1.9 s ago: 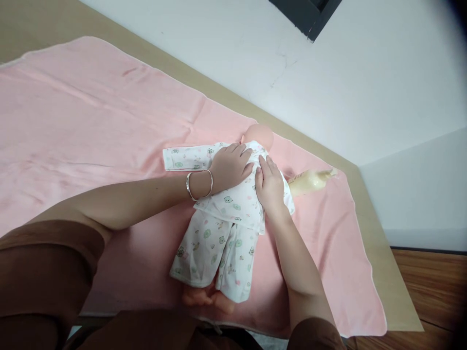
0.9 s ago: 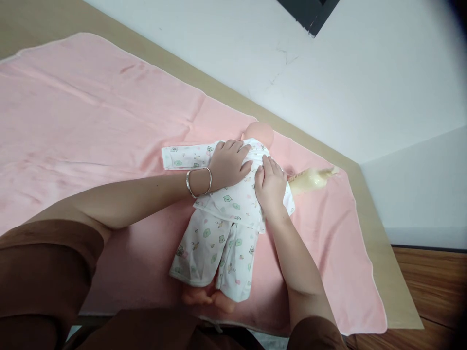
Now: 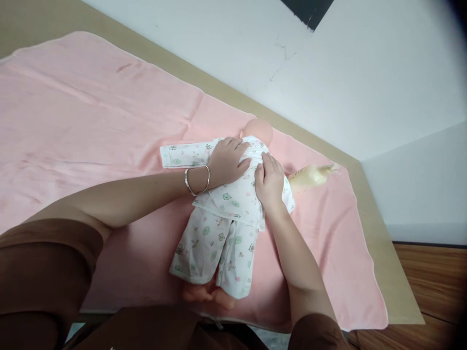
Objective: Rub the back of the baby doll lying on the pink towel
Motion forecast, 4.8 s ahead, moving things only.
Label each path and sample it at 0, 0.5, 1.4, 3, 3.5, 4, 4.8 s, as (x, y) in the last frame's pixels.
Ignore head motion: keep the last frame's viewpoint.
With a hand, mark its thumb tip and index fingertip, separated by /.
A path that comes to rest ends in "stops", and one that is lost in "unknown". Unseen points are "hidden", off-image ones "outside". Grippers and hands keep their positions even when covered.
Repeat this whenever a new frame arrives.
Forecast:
left hand: (248, 159)/(249, 146) (248, 159)/(250, 146) (248, 158)/(250, 146) (312, 151)/(323, 167) (313, 174)/(316, 191) (299, 139)/(318, 153) (315, 175)/(347, 169)
right hand: (261, 165)/(259, 153) (261, 165)/(260, 153) (260, 164)/(260, 153) (317, 158)/(328, 153) unknown

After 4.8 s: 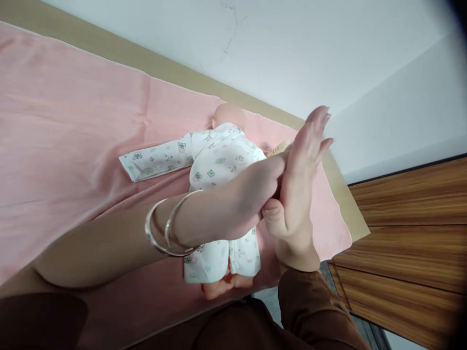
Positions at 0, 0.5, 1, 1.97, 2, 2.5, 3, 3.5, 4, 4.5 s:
baby doll in white patterned pajamas: (223, 180) (223, 180) (223, 180) (224, 195) (224, 195) (221, 195) (224, 191) stops
right hand: (273, 206)/(309, 108) (197, 281)/(192, 193) (233, 223)/(266, 126) (235, 147)/(240, 136) (235, 147)/(240, 136) (232, 152)/(231, 133) (237, 151)/(234, 134) stops

